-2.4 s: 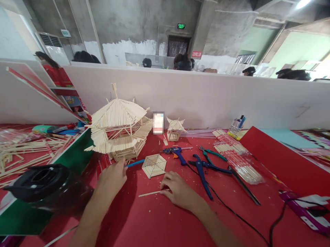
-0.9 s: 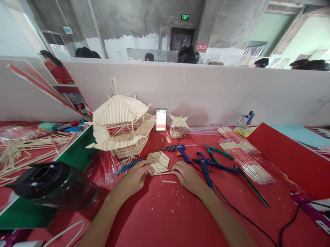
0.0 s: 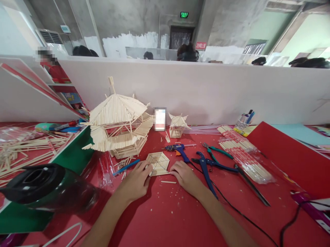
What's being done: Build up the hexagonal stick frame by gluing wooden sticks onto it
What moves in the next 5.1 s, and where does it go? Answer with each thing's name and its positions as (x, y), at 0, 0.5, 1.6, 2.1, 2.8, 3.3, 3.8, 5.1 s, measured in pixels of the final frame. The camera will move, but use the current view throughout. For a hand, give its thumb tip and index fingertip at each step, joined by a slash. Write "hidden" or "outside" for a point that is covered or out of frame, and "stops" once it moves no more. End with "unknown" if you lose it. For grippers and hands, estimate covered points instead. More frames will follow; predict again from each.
left hand: (146, 177)/(153, 173) (151, 174)/(154, 173) (147, 175)/(152, 174) (151, 173)/(152, 174) (152, 173)/(151, 174) (145, 176)/(152, 174) (149, 175)/(152, 174) (145, 174)/(152, 174)

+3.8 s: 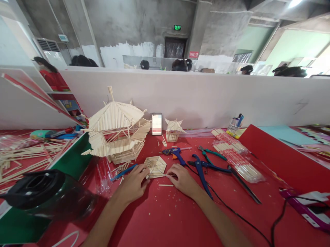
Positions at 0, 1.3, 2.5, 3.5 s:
long wooden stick: (158, 177) (157, 177) (150, 185) (153, 165)
left hand: (147, 179)/(150, 178) (144, 178)/(150, 178) (157, 187)/(157, 182) (154, 175)/(154, 166)
right hand: (168, 175)/(167, 178) (167, 176)/(166, 179) (158, 174)/(156, 171) (200, 172)/(195, 159)

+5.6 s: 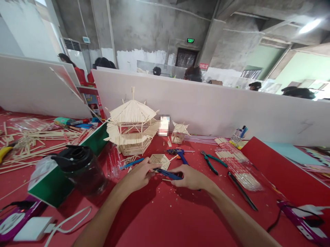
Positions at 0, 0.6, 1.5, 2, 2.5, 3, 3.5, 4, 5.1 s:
long wooden stick: (166, 163) (166, 164) (165, 163) (166, 162) (156, 163) (141, 156) (157, 158) (165, 162) (165, 162)
blue-handled pipe cutter: hidden (169, 177) (167, 175) (164, 174) (163, 170) (200, 162) (202, 171) stops
left hand: (152, 173)/(162, 166) (148, 179)/(164, 172) (147, 177)/(164, 170) (147, 176)/(164, 169) (148, 170)/(159, 162) (130, 166)/(142, 159) (147, 165)/(151, 161) (156, 165)/(158, 166) (158, 162)/(157, 163)

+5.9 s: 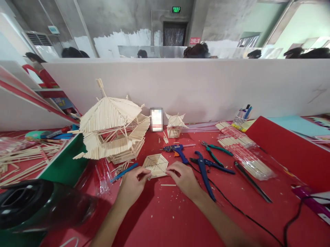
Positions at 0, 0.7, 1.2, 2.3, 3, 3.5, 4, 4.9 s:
right hand: (167, 169)/(166, 173) (168, 176)/(167, 178) (168, 176)/(167, 179) (170, 175)/(168, 176) (169, 175)/(167, 176) (170, 174)/(166, 175) stops

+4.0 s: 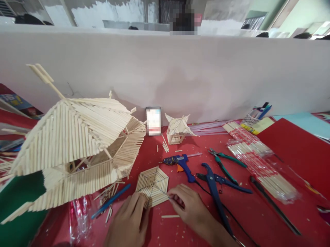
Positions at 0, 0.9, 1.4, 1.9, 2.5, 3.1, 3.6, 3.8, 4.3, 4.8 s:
blue-handled pipe cutter: (214, 183) (214, 183) (214, 183) (214, 183) (214, 183) (214, 183) (214, 183) (214, 183) (215, 188) (222, 163)
left hand: (142, 209)/(148, 206) (143, 210)/(146, 213) (142, 213)/(145, 213) (143, 211)/(145, 212) (145, 210)/(146, 210) (143, 208)/(149, 207) (141, 203)/(145, 203) (143, 203)/(145, 204) stops
right hand: (173, 200)/(168, 201) (172, 201)/(168, 201) (172, 202)/(167, 203) (172, 202)/(167, 204) (168, 200)/(166, 204) (167, 204)/(162, 204) (186, 176)/(187, 165) (188, 172)/(189, 163) (208, 186)/(209, 170) (222, 164)/(214, 153)

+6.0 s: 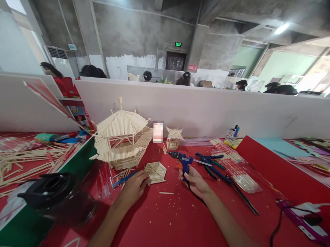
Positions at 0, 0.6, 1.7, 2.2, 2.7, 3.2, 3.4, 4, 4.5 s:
blue hot glue gun: (183, 160) (179, 187) (174, 187) stops
right hand: (183, 173)/(183, 171) (174, 190)/(177, 193) (168, 188)/(174, 193) (169, 188)/(174, 191) (168, 189)/(174, 193) (169, 189)/(172, 192) (169, 189)/(173, 193) (168, 189)/(174, 193) (170, 188)/(176, 193)

